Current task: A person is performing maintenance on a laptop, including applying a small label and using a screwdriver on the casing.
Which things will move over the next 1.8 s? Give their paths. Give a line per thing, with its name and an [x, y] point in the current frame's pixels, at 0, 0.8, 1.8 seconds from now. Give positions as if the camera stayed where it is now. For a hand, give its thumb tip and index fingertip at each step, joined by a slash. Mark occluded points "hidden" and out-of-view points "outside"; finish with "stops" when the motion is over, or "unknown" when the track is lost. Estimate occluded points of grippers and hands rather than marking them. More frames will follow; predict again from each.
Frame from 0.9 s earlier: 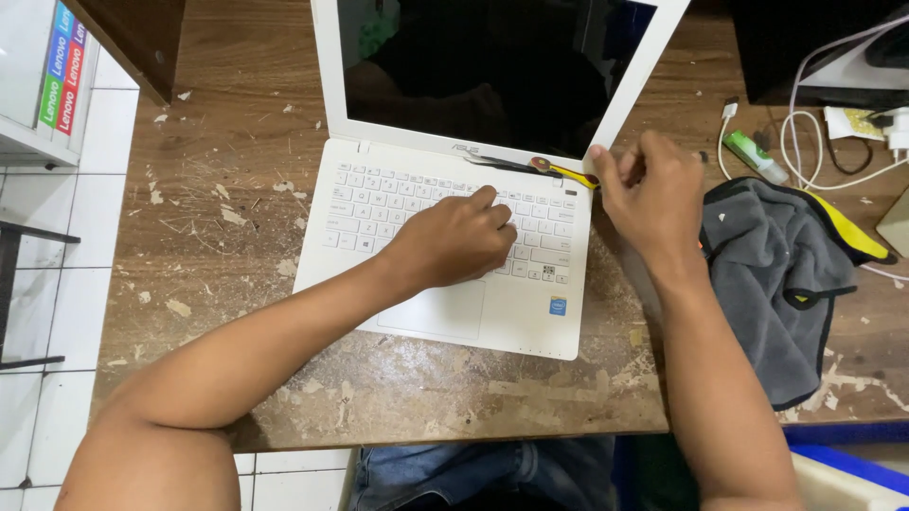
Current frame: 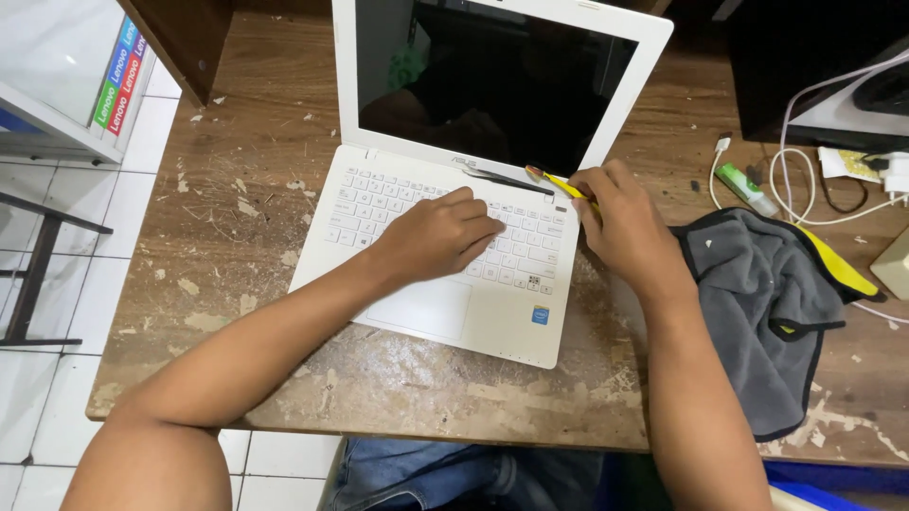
small yellow-handled brush: [560, 183] [522, 246] [532, 197]
left hand: [495, 233]/[493, 231] [483, 208]/[490, 183] [492, 220]/[499, 212]
right hand: [577, 203]/[575, 190] [543, 252]/[534, 246] [553, 212]/[550, 207]

